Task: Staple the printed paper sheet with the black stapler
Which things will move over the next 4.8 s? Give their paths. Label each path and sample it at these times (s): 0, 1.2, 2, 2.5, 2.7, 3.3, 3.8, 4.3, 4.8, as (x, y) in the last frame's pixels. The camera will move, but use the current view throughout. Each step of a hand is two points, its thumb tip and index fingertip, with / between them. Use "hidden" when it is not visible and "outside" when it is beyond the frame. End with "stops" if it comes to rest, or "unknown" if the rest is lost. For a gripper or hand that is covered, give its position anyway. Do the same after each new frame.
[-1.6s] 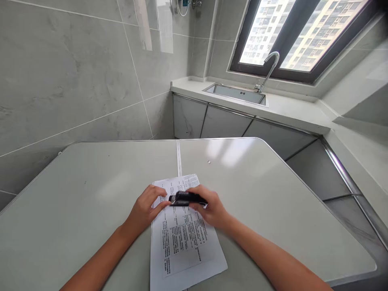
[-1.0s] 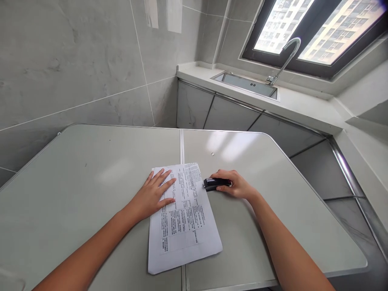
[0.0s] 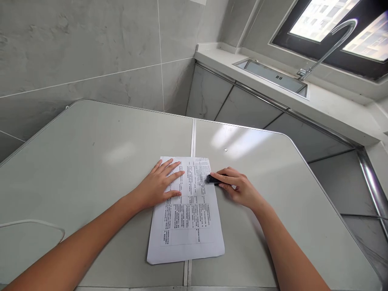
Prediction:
black stapler: (218, 179) (208, 167) (224, 185) stops
printed paper sheet: (186, 207) (184, 209) (231, 212) stops
left hand: (181, 193)/(185, 172) (164, 163)/(169, 164) (145, 156)/(150, 155) (136, 159)/(127, 160) (135, 161)/(127, 162) (140, 180)/(134, 176) (139, 179)/(134, 175) (140, 177)/(133, 172) (140, 176)/(132, 172)
right hand: (223, 182)/(210, 174) (212, 174)/(213, 167) (228, 189)/(228, 183) (250, 153)/(253, 163) (242, 157)/(254, 166) (250, 167)/(263, 171) (242, 176)/(256, 173) (243, 177)/(257, 174) (248, 176)/(259, 172)

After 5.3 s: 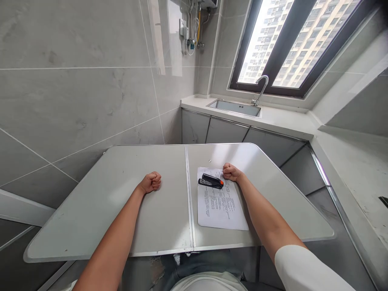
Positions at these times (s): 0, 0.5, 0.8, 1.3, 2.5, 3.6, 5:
black stapler: (211, 181) (211, 181) (211, 181) (211, 181) (211, 181) (205, 193) (201, 193)
printed paper sheet: (219, 198) (219, 198) (219, 198) (219, 198) (219, 198) (214, 211) (208, 209)
left hand: (156, 182)/(152, 180) (157, 179)/(152, 178) (157, 178)/(152, 178) (157, 177)/(151, 177) (157, 177)/(152, 177) (158, 178)/(152, 178) (185, 188)/(187, 189)
right hand: (223, 172)/(230, 169) (222, 168)/(229, 167) (222, 168)/(229, 167) (221, 168)/(228, 167) (220, 170)/(227, 167) (195, 185)/(187, 180) (190, 178)/(185, 176)

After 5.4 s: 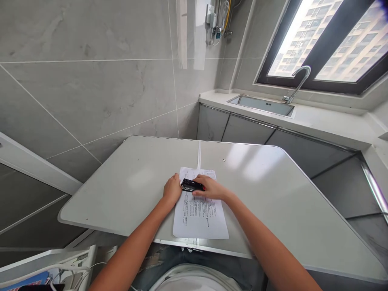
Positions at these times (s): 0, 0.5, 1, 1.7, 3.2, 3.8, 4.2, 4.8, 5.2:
black stapler: (194, 186) (164, 184) (168, 185) stops
printed paper sheet: (199, 203) (168, 200) stops
left hand: (179, 181)/(180, 182) (154, 178)/(154, 180) (160, 156)/(155, 163) (160, 157)/(152, 165) (164, 161)/(156, 166) (166, 162)/(158, 166) (167, 162)/(158, 167) (169, 162)/(167, 166) (174, 169)/(173, 169)
right hand: (193, 191)/(190, 184) (169, 190)/(164, 183) (204, 167)/(203, 166) (211, 154)/(210, 156) (236, 163)/(238, 167) stops

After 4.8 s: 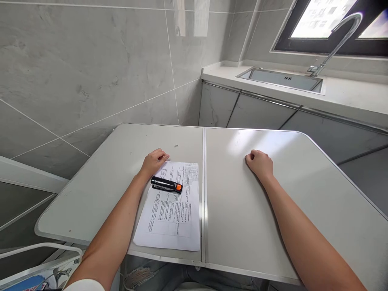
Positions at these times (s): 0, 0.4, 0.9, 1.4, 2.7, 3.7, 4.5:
black stapler: (167, 185) (167, 185) (167, 185) (167, 185) (167, 185) (201, 180) (204, 181)
printed paper sheet: (171, 204) (171, 204) (171, 203) (173, 200) (202, 200) (206, 196) (206, 196)
left hand: (168, 156)/(165, 160) (174, 164)/(173, 164) (172, 161)/(172, 164) (171, 159)/(170, 162) (182, 170)/(186, 169) (193, 188)/(197, 174) (192, 187)/(186, 181)
right hand: (250, 156)/(250, 161) (250, 157)/(252, 161) (218, 163)/(220, 168) (198, 186)/(194, 187) (227, 185)/(222, 187) (209, 185)/(206, 179) (223, 181)/(233, 193)

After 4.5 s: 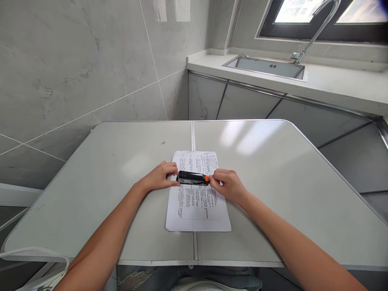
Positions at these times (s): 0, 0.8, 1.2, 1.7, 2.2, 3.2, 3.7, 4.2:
black stapler: (193, 178) (193, 177) (197, 173) (183, 173) (200, 183) stops
left hand: (181, 185)/(175, 179) (181, 186)/(176, 179) (161, 154)/(171, 153) (166, 155)/(170, 158) (162, 171)/(161, 162) (167, 161)/(171, 155) (164, 155)/(164, 158) (163, 158)/(165, 155)
right hand: (212, 176)/(222, 188) (195, 182)/(195, 173) (196, 177)/(193, 171) (186, 185)/(172, 184) (196, 189)/(198, 183) (174, 161)/(165, 164) (218, 143)/(218, 144) (224, 143)/(223, 143)

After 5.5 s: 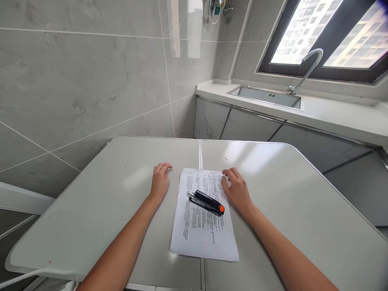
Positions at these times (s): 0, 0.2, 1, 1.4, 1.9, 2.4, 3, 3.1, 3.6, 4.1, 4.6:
black stapler: (207, 203) (206, 202) (205, 191) (205, 190) (204, 192) (204, 192) (202, 203) (201, 206) (233, 174) (234, 180) (230, 179)
printed paper sheet: (204, 213) (204, 213) (204, 213) (204, 213) (204, 213) (204, 213) (204, 213) (204, 213) (204, 200) stops
left hand: (165, 172)/(174, 170) (168, 171)/(176, 172) (189, 181)/(191, 178) (191, 186)/(190, 180) (194, 189)/(194, 182) (194, 190)/(194, 189) (194, 201)/(193, 192) (193, 202)/(193, 194) (196, 198)/(200, 184) stops
right hand: (224, 179)/(222, 178) (208, 198)/(209, 192) (205, 193)/(204, 189) (205, 194)/(205, 190) (205, 196)/(205, 193) (204, 197)/(205, 194) (205, 208)/(201, 201) (205, 211)/(199, 205) (234, 177)/(231, 170) (233, 184)/(226, 173) (231, 182)/(221, 173)

